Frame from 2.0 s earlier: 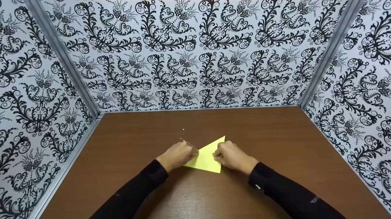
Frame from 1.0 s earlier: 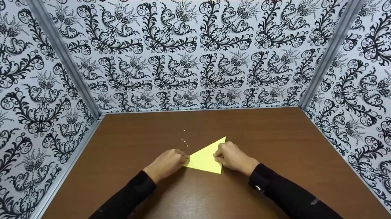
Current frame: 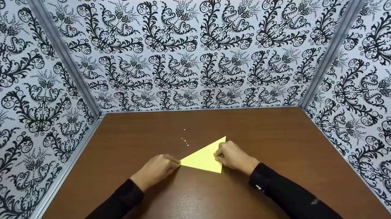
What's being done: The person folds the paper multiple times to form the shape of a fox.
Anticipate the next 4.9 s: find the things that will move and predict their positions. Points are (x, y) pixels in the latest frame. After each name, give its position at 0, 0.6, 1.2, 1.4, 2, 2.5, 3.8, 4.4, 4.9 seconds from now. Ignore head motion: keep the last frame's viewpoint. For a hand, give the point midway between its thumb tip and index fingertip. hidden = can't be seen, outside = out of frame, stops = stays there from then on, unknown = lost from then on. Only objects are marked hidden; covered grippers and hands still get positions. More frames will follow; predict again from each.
left hand: (180, 169) (175, 170) (178, 166) (186, 164) (194, 164) stops
right hand: (216, 158) (216, 158) (216, 159) (216, 159) (216, 159) (217, 156) (220, 143) stops

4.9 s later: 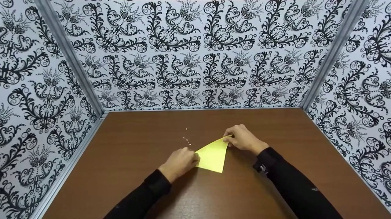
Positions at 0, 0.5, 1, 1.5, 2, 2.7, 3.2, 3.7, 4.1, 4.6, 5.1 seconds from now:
yellow paper sheet: (211, 157) (210, 145) (210, 139) (211, 139) (209, 141) (210, 150) (209, 152) (208, 147) (205, 145) (203, 142) (202, 140)
left hand: (194, 164) (197, 146) (200, 133) (203, 137) (204, 140) (210, 146) (210, 147) (205, 144) (201, 141) (197, 139) (195, 139)
right hand: (224, 142) (225, 135) (228, 133) (230, 136) (226, 136) (213, 146) (213, 146) (218, 142) (224, 138) (229, 133) (236, 130)

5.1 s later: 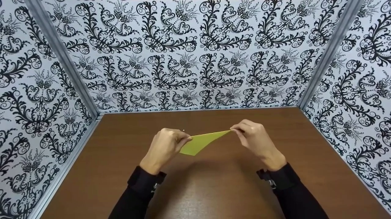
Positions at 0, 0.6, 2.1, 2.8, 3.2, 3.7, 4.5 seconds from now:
yellow paper sheet: (199, 142) (201, 145) (208, 154) (208, 153) (209, 149) (211, 146) (215, 142)
left hand: (192, 141) (196, 143) (208, 148) (205, 147) (200, 145) (192, 141) (183, 138)
right hand: (234, 131) (220, 137) (212, 148) (214, 148) (216, 145) (220, 142) (227, 137)

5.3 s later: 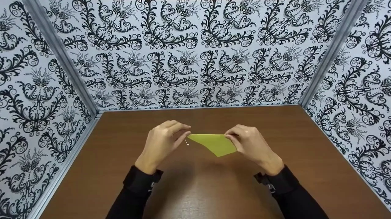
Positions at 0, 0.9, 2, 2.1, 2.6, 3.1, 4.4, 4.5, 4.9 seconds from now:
yellow paper sheet: (216, 144) (211, 162) (211, 165) (211, 164) (212, 164) (212, 164) (209, 160) stops
left hand: (190, 133) (202, 150) (193, 156) (194, 156) (200, 164) stops
right hand: (227, 138) (216, 150) (227, 152) (227, 152) (228, 152) (223, 155) (215, 181) stops

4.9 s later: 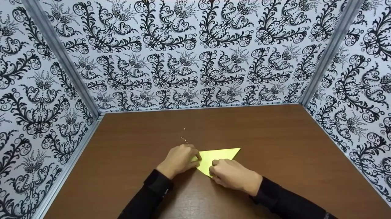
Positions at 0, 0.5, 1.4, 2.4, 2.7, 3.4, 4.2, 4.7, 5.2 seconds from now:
right hand: (216, 179) (214, 175) (214, 169) (212, 155) (212, 154) (211, 153) (210, 152) (211, 153) (213, 155)

